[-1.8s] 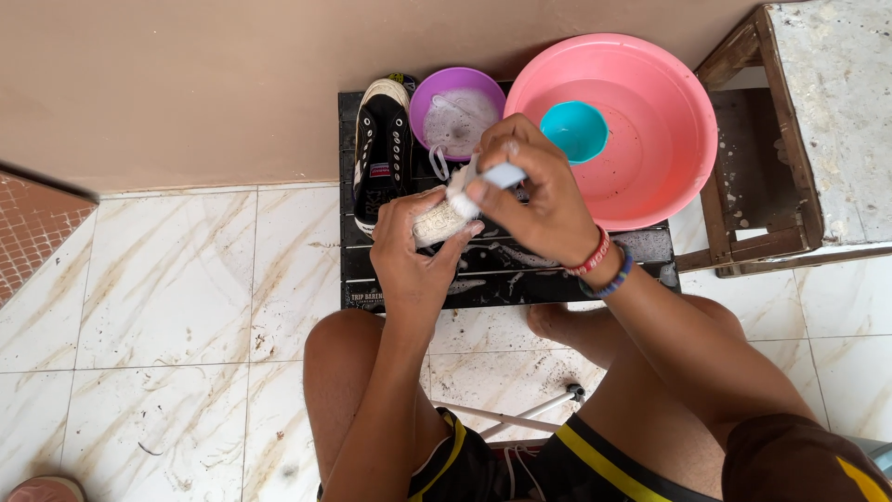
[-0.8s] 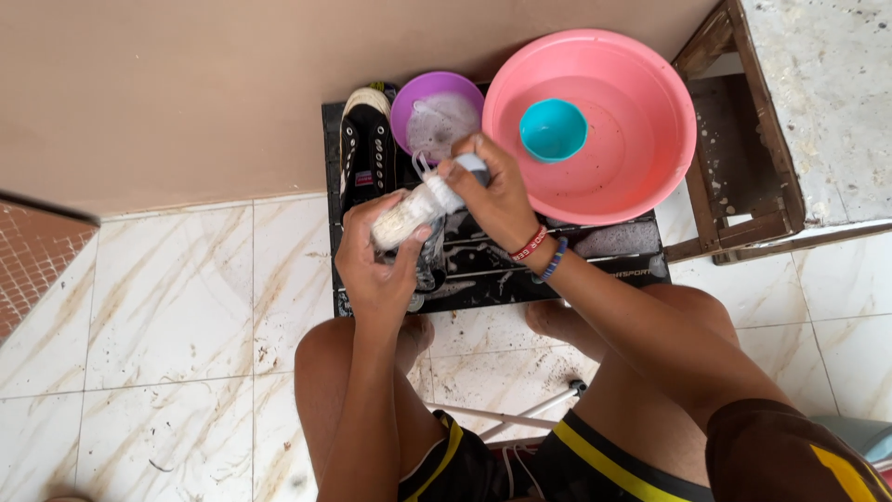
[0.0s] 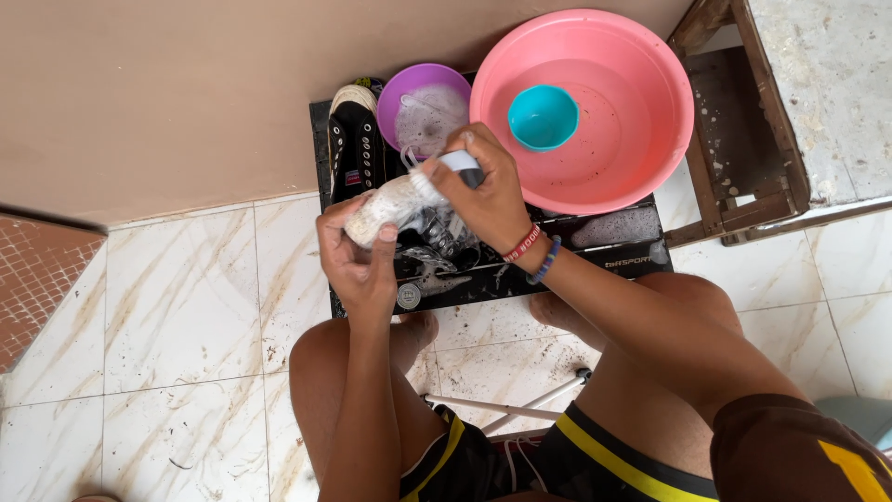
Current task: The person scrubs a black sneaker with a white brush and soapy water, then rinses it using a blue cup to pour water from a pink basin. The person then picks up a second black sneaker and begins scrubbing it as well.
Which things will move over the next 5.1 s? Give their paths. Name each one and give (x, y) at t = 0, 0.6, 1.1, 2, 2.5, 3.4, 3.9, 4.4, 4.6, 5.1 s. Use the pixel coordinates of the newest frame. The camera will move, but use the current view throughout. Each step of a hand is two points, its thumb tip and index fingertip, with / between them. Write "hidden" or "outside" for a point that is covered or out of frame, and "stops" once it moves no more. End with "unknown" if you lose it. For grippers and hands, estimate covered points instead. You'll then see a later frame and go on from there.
soapy black sneaker: (415, 223) (423, 218) (421, 219) (433, 225) (403, 234) (403, 226) (416, 230) (418, 211) (400, 210) (434, 225)
white scrub brush: (445, 174) (456, 177) (457, 174) (447, 187) (410, 247) (414, 252) (432, 222) (439, 190) (407, 249) (446, 180)
left hand: (386, 226)/(360, 206) (402, 219)/(363, 200) (407, 219)/(371, 200) (455, 217)/(425, 195) (444, 208)/(420, 187) (423, 228)/(421, 209) (445, 218)/(421, 220) (426, 207)/(392, 195) (429, 215)/(397, 206) (470, 220)/(433, 199)
right hand: (425, 160)/(446, 169) (443, 155)/(452, 163) (447, 157)/(458, 164) (417, 190)/(443, 178) (388, 253)/(403, 251) (389, 266)/(413, 259) (401, 233)/(428, 217) (407, 204)/(440, 193) (385, 272)/(407, 247) (423, 176)/(448, 172)

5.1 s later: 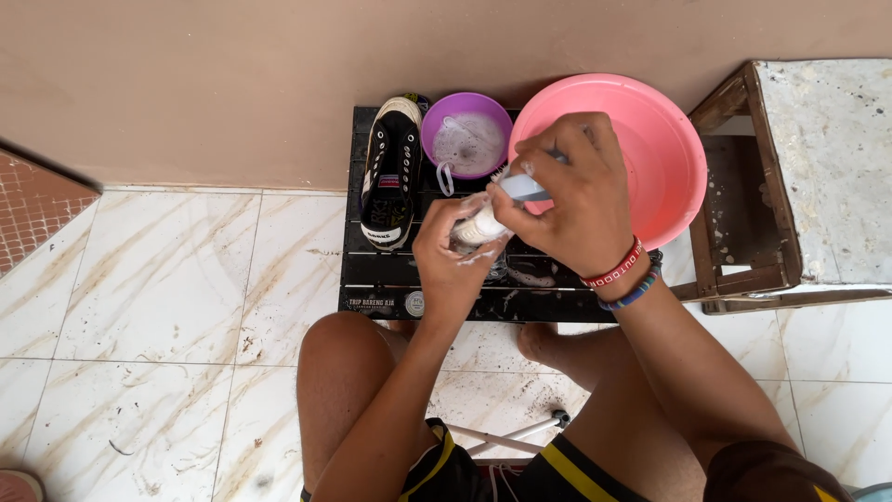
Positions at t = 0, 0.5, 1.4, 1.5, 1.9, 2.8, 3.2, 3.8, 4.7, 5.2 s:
soapy black sneaker: (482, 230) (468, 223) (466, 226) (458, 226) (460, 226) (482, 219) (475, 206) (471, 184) (487, 210) (464, 215)
white scrub brush: (517, 187) (499, 220) (490, 231) (490, 227) (491, 227) (539, 176) (512, 197) (469, 233) (553, 150) (526, 157)
left hand: (515, 232)/(488, 205) (501, 227)/(478, 206) (506, 224)/(475, 204) (509, 228)/(477, 202) (500, 231)/(471, 207) (502, 223)/(471, 189) (488, 216)/(463, 182) (486, 213)/(460, 190) (481, 218)/(459, 183) (452, 212)/(429, 176)
right hand: (497, 179)/(521, 180) (470, 225)/(491, 217) (460, 234)/(481, 227) (458, 238)/(480, 224) (456, 237)/(478, 227) (501, 179)/(535, 171) (478, 204)/(508, 204) (451, 240)/(466, 240) (534, 148)/(551, 144) (517, 160)/(527, 153)

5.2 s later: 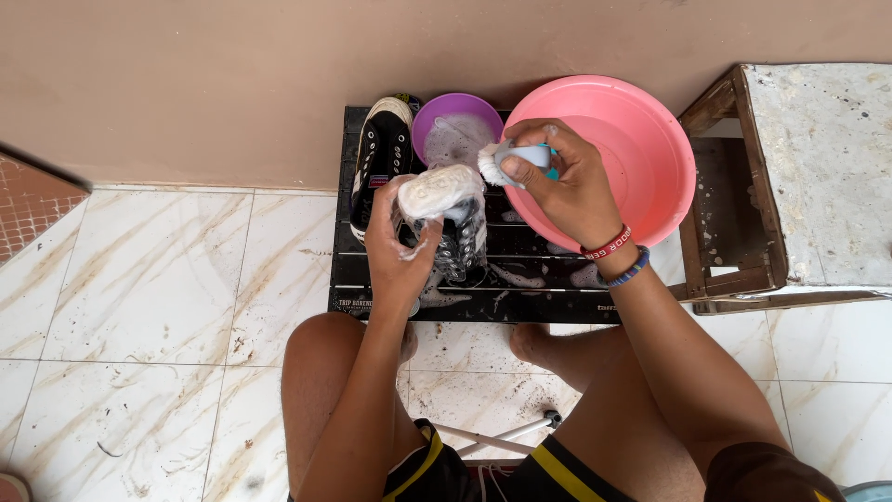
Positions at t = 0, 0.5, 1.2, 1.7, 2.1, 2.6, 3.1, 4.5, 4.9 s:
soapy black sneaker: (450, 216) (452, 232) (460, 234) (426, 246) (429, 239) (433, 231) (472, 229) (450, 230) (446, 219)
white scrub brush: (511, 159) (484, 225) (502, 195) (448, 257) (438, 265) (461, 223) (513, 164) (525, 165) (520, 166)
left hand: (439, 214)/(415, 177) (473, 238)/(452, 200) (466, 234)/(443, 197) (481, 231)/(455, 195) (481, 233)/(453, 198) (479, 232)/(449, 200) (482, 231)/(448, 201) (447, 217)/(416, 172) (412, 227)/(411, 183)
right hand: (503, 161)/(513, 154) (447, 231)/(471, 224) (467, 198)/(487, 194) (419, 263)/(438, 265) (413, 266)/(430, 269) (435, 221)/(451, 225) (486, 161)/(506, 167) (498, 162)/(522, 166) (499, 163)/(522, 171)

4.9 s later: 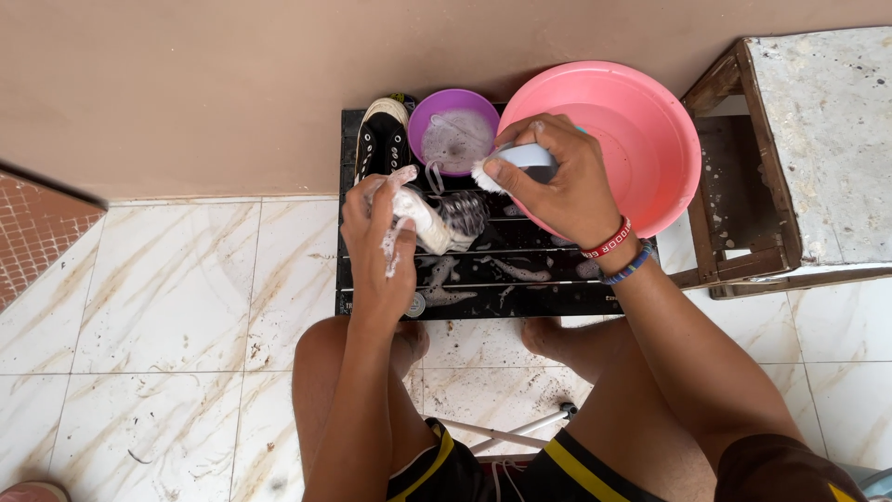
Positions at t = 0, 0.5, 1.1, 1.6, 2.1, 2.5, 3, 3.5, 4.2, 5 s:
soapy black sneaker: (439, 220) (439, 217) (435, 214) (454, 231) (439, 232) (451, 224) (435, 227) (431, 222) stops
white scrub brush: (509, 163) (480, 194) (484, 187) (488, 191) (470, 211) (488, 179) (467, 217) (455, 232) (471, 184) (466, 191)
left hand: (405, 230)/(402, 185) (436, 221)/(421, 186) (431, 218)/(410, 191) (480, 232)/(454, 205) (462, 229)/(443, 201) (476, 225)/(447, 198) (464, 218)/(444, 199) (469, 224)/(441, 198) (418, 206)/(388, 178) (425, 215)/(401, 188)
right hand: (487, 161)/(511, 167) (454, 188)/(470, 196) (472, 173)/(480, 185) (460, 195)/(478, 188) (445, 214)/(461, 210) (464, 182)/(483, 179) (442, 224)/(460, 214) (434, 237)/(449, 225) (465, 174)/(470, 186) (443, 184)/(452, 193)

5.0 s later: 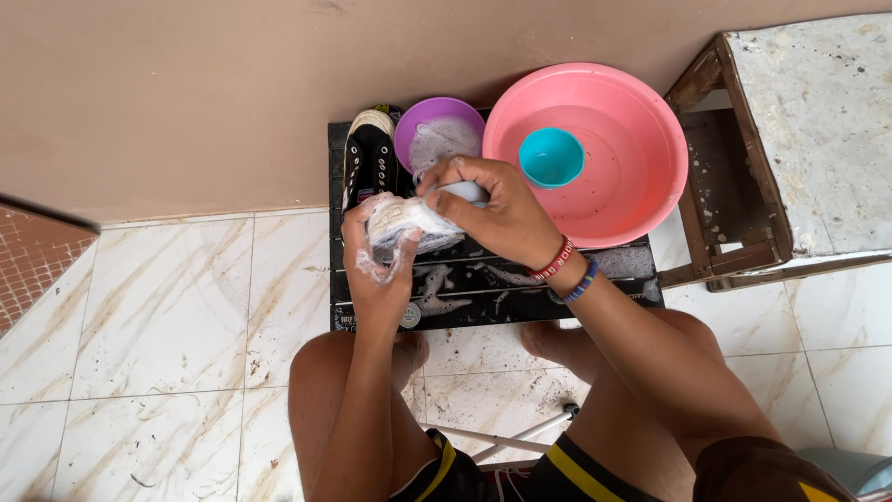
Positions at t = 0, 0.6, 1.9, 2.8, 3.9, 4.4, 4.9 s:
soapy black sneaker: (415, 229) (423, 226) (422, 242) (430, 250) (417, 243) (418, 227) (414, 226)
white scrub brush: (449, 204) (463, 196) (463, 232) (474, 246) (455, 251) (468, 199) (464, 202)
left hand: (411, 228)/(385, 202) (428, 235)/(402, 204) (444, 249)/(420, 213) (471, 252)/(433, 231) (446, 243)/(419, 226) (420, 232)/(382, 213) (412, 231)/(375, 217)
right hand: (425, 198)/(436, 206) (448, 186)/(454, 196) (433, 245)/(456, 241) (424, 243)/(478, 247) (419, 238)/(461, 242) (442, 183)/(475, 208) (442, 184)/(476, 206)

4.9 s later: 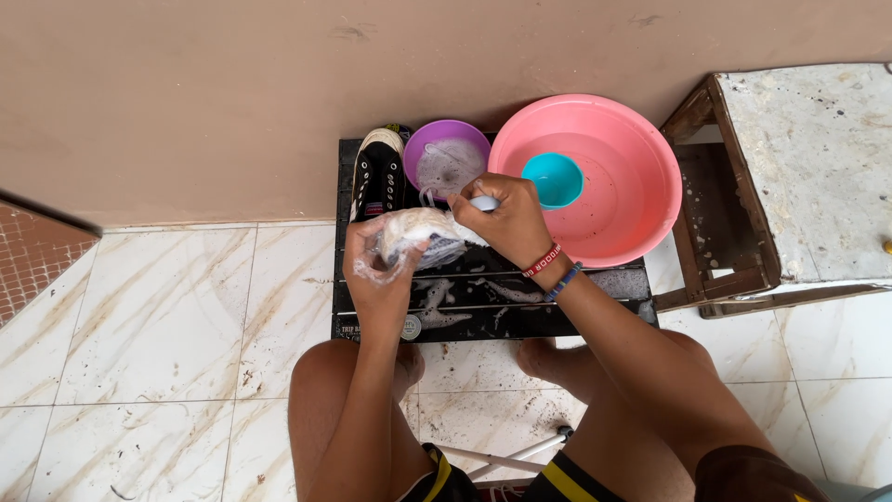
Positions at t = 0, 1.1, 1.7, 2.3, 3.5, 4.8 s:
soapy black sneaker: (424, 237) (421, 236) (418, 238) (443, 242) (442, 266) (466, 300)
white scrub brush: (472, 216) (465, 209) (459, 225) (501, 195) (505, 211) (516, 218)
left hand: (422, 241)/(387, 227) (409, 229)/(386, 198) (410, 227)/(380, 205) (435, 257)/(421, 220) (406, 273)/(384, 228) (414, 314)/(393, 291)
right hand: (453, 198)/(484, 220) (450, 178)/(471, 206) (446, 197)/(458, 217) (496, 156)/(506, 185) (490, 177)/(507, 198) (493, 185)/(515, 203)

